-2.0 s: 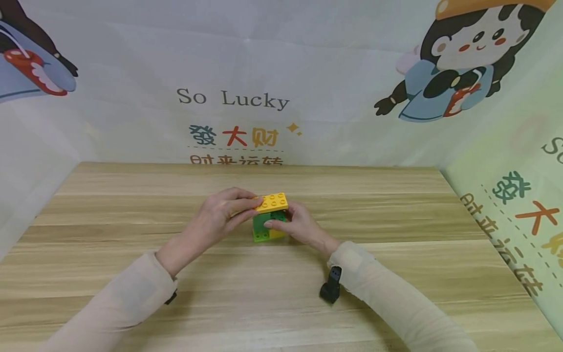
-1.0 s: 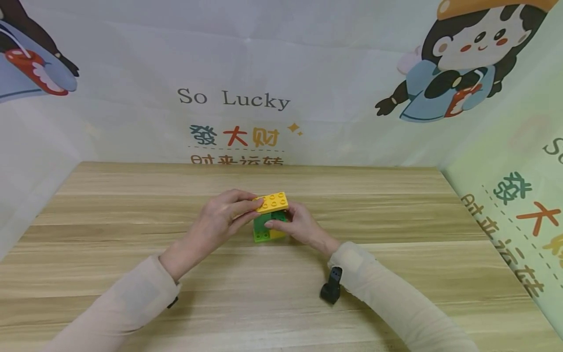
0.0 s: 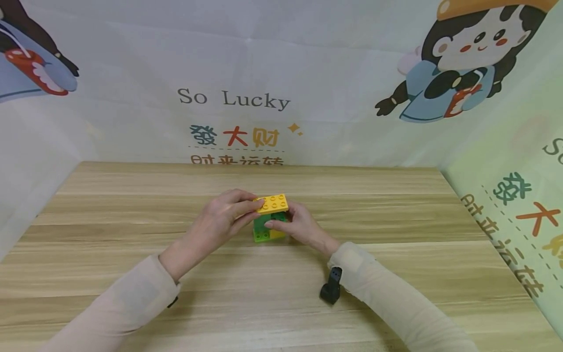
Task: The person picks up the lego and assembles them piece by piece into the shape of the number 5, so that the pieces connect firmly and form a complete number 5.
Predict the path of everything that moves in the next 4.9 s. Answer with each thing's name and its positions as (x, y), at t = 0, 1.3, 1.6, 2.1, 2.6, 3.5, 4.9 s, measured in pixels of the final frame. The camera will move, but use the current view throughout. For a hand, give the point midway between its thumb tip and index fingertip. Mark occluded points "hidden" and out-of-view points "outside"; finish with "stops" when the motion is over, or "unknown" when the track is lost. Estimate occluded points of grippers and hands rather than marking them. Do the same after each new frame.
left hand: (257, 208) (257, 209) (257, 209) (257, 207) (255, 203) (244, 210) (251, 216)
right hand: (261, 212) (261, 212) (261, 212) (261, 212) (262, 213) (278, 208) (276, 215)

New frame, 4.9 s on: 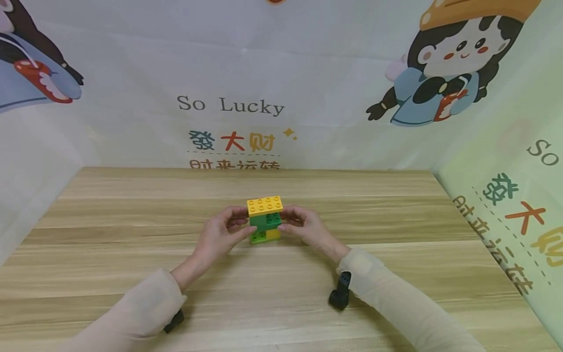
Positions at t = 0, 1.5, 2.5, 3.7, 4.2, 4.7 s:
flat yellow lego plate: (265, 205) (264, 197) (262, 186) stops
green and yellow lego stack: (265, 225) (264, 221) (263, 214) (264, 208) stops
left hand: (248, 217) (248, 211) (246, 203) (248, 197) stops
right hand: (272, 217) (270, 214) (270, 208) stops

